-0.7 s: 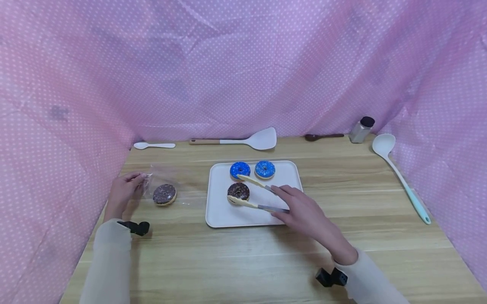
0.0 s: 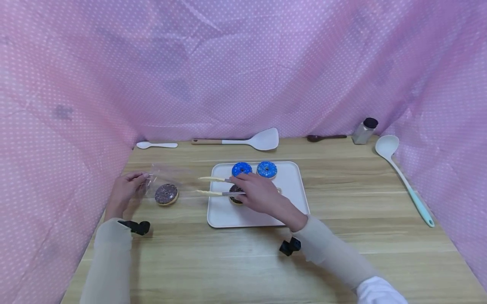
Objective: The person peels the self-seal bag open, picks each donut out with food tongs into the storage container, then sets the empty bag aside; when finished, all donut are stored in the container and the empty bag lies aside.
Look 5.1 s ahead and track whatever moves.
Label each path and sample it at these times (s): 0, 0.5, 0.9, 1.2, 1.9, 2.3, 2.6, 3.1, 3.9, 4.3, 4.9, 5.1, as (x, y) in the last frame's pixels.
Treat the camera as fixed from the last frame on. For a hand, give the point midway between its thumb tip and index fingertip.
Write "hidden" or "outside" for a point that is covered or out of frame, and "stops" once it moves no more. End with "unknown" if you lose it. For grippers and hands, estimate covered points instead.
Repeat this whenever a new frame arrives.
cream-tipped food tongs: (227, 187) (212, 185) (202, 188) (199, 190) (197, 188) (205, 184) (215, 182) (239, 178) (284, 181) (292, 189) (297, 197) (298, 197)
chocolate sprinkle donut: (167, 194) (167, 194) (167, 194) (167, 194) (165, 193) (172, 188) (182, 184) (203, 176) (250, 173) (259, 180) (264, 189) (264, 190)
right hand: (229, 189) (213, 186) (204, 189) (202, 189) (199, 189) (209, 186) (220, 183) (245, 179) (293, 185) (302, 193) (307, 200) (308, 201)

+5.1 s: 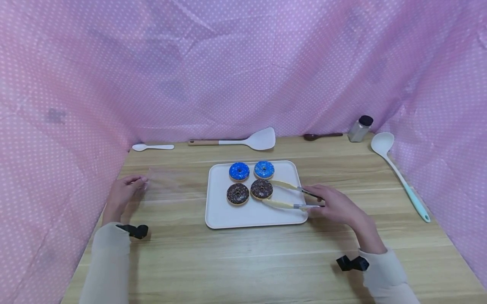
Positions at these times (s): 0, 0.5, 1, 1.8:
cream-tipped food tongs: (295, 197) (314, 181) (348, 178) (354, 182)
left hand: (139, 179) (144, 177) (145, 179) (150, 184)
right hand: (305, 200) (321, 186) (353, 183) (360, 190)

